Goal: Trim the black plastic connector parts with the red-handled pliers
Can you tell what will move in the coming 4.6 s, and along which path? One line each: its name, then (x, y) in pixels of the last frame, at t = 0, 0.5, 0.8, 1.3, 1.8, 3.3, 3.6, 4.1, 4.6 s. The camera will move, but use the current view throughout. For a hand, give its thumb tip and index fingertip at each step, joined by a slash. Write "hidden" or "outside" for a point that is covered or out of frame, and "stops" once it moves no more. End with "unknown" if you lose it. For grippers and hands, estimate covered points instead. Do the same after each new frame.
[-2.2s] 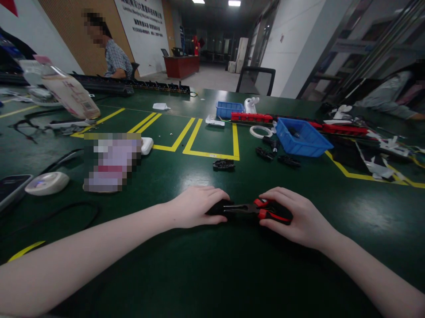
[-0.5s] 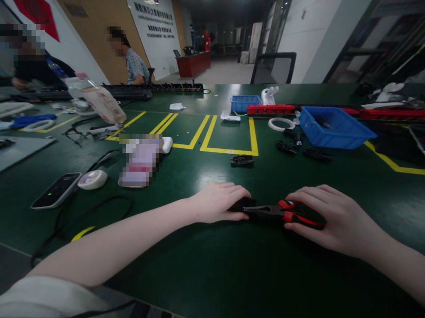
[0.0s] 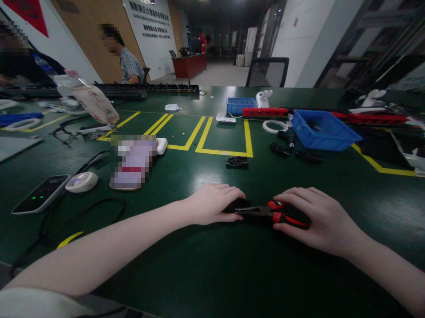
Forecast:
red-handled needle-nose pliers: (274, 212) (280, 209) (278, 210) (274, 212) (279, 211) (283, 205) (281, 201) (286, 192) (284, 190)
left hand: (241, 220)/(244, 202) (240, 219)/(244, 202) (241, 218)/(244, 202) (241, 218)/(244, 202) (241, 219)/(245, 200) (238, 216)/(249, 198) stops
right hand: (278, 223)/(275, 202) (283, 221)/(281, 198) (281, 221)/(278, 201) (277, 224)/(276, 204) (283, 222)/(280, 204) (286, 216)/(283, 194) (286, 211)/(280, 190) (291, 200)/(282, 181) (289, 202)/(279, 181)

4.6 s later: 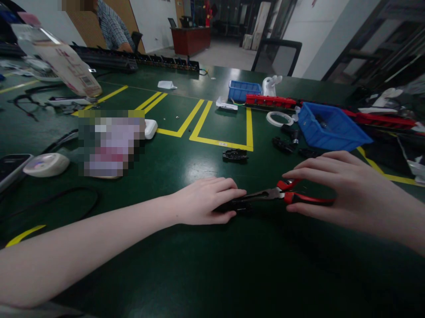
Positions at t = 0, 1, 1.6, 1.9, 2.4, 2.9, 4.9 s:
red-handled needle-nose pliers: (286, 193) (279, 200) (288, 204) (283, 207) (284, 206) (281, 206) (281, 209)
left hand: (233, 213)/(246, 194) (230, 211)/(250, 194) (231, 213)/(247, 195) (242, 218)/(251, 195) (239, 200)/(244, 208) (239, 222)/(250, 183) unknown
right hand: (290, 207)/(282, 182) (284, 214)/(276, 191) (290, 217)/(283, 195) (279, 219)/(278, 200) (280, 216)/(280, 199) (278, 217)/(279, 200) (280, 221)/(281, 203)

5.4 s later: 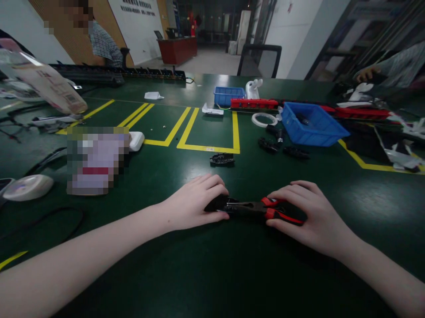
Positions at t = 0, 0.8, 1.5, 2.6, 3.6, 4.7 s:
red-handled needle-nose pliers: (268, 208) (272, 195) stops
right hand: (269, 221)/(269, 202) (275, 205)/(273, 184) (238, 217)/(224, 209) (245, 204)/(232, 201) (238, 209)/(230, 213) (232, 209)/(225, 211)

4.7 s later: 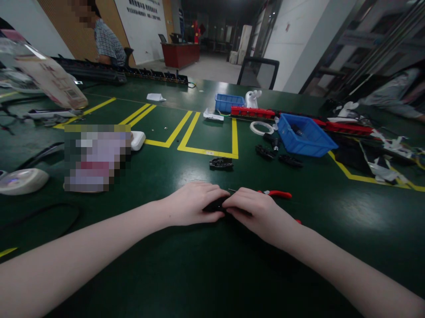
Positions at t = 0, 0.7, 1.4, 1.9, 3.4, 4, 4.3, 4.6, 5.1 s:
red-handled needle-nose pliers: (269, 197) (261, 201) (264, 209) (263, 208) (265, 200) (267, 203) (262, 201) (260, 202) (268, 196)
black plastic connector part: (216, 206) (219, 203) (222, 200) (222, 201) (219, 204) (219, 205) (220, 202) (219, 202) (217, 197)
left hand: (223, 216)/(229, 203) (224, 213)/(229, 196) (224, 211)/(227, 194) (224, 213)/(227, 195) (224, 217)/(230, 199) (226, 217)/(230, 200) (225, 215)/(230, 197) (224, 215)/(229, 197) (223, 206)/(223, 193)
right hand: (230, 211)/(223, 213) (253, 209)/(259, 184) (259, 218)/(262, 204) (257, 215)/(263, 206) (267, 202)/(264, 189) (264, 207)/(265, 194) (262, 205)/(261, 193) (260, 205)/(263, 196) (265, 201)/(269, 194)

